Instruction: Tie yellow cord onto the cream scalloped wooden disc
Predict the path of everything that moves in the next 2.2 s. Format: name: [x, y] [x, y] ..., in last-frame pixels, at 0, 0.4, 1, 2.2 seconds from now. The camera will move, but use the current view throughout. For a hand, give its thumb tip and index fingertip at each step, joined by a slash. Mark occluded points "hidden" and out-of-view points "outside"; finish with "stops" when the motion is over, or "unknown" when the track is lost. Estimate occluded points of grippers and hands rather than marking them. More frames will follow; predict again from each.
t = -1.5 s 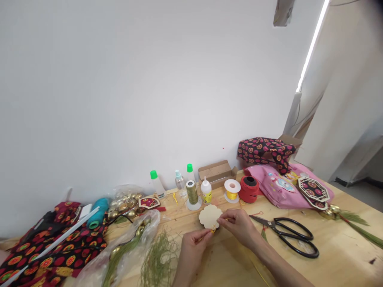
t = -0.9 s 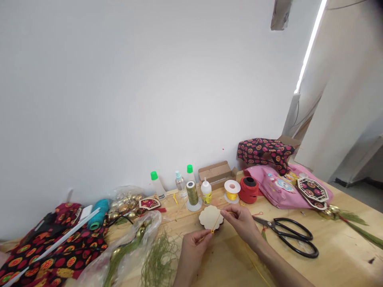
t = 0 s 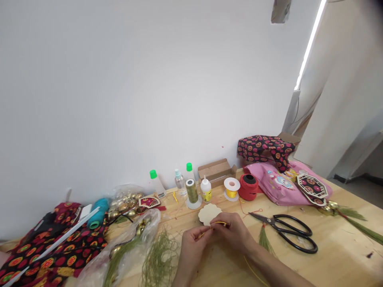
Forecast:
left hand: [213, 229]/[216, 225] [212, 229]/[214, 225] [211, 227]/[213, 223] [210, 228]/[214, 235]
right hand: [213, 223]/[209, 227] [214, 221]/[210, 224] [215, 216]/[212, 223] [219, 216]/[218, 221]

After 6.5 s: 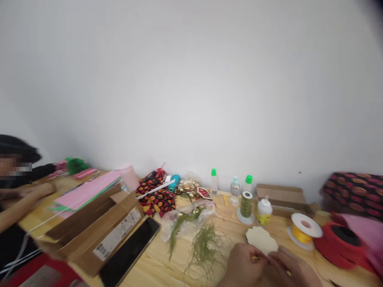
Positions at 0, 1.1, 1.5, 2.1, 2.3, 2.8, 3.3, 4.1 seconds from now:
cream scalloped wooden disc: [262, 242] [261, 233] stops
yellow cord: [259, 257] [262, 247] [260, 249] [262, 246] [264, 248] [264, 249] [264, 249] [261, 247]
left hand: [262, 259]/[270, 259] [261, 245]/[264, 245] [266, 249]/[267, 249] [265, 248]/[266, 249] [265, 247]/[266, 248] [265, 249]/[266, 249] stops

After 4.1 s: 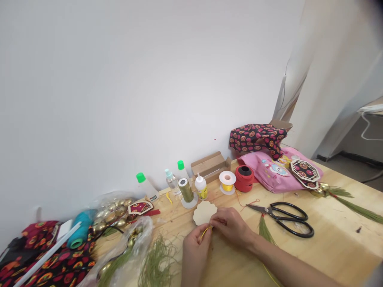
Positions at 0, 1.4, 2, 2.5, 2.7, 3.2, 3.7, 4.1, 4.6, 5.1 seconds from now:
left hand: [212, 228]/[214, 224] [211, 230]/[213, 228] [213, 231]/[215, 225] [212, 230]/[214, 225] [213, 230]/[216, 224] [211, 230]/[214, 225] [210, 233]/[214, 232] [211, 237]/[215, 235] [213, 233]/[218, 234] [213, 233]/[218, 230]
right hand: [211, 221]/[211, 227] [212, 222]/[211, 227] [211, 224]/[210, 230] [211, 225]/[211, 229] [211, 227]/[212, 231] [212, 222]/[213, 228] [211, 229]/[211, 233] [212, 225]/[211, 229] [212, 224]/[212, 227] [211, 222]/[212, 226]

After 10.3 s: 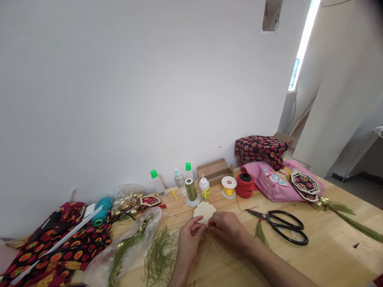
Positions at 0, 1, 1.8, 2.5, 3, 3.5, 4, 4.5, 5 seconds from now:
yellow cord: [211, 238] [213, 238] [213, 244] [224, 239] [208, 229] [211, 229] [210, 233] [211, 231] [210, 229]
left hand: [207, 225]/[204, 216] [208, 226]/[206, 219] [208, 227]/[206, 222] [209, 228]/[208, 222] [208, 228]/[208, 224] [210, 230]/[211, 231] [211, 232]/[211, 230] [211, 230]/[212, 229] [211, 229]/[213, 225]
right hand: [212, 226]/[209, 227] [216, 224]/[211, 225] [228, 210]/[228, 210] [227, 220]/[219, 208] [211, 230]/[205, 230] [217, 231]/[209, 232] [218, 226]/[212, 232] [218, 225]/[213, 230] [215, 225]/[211, 228]

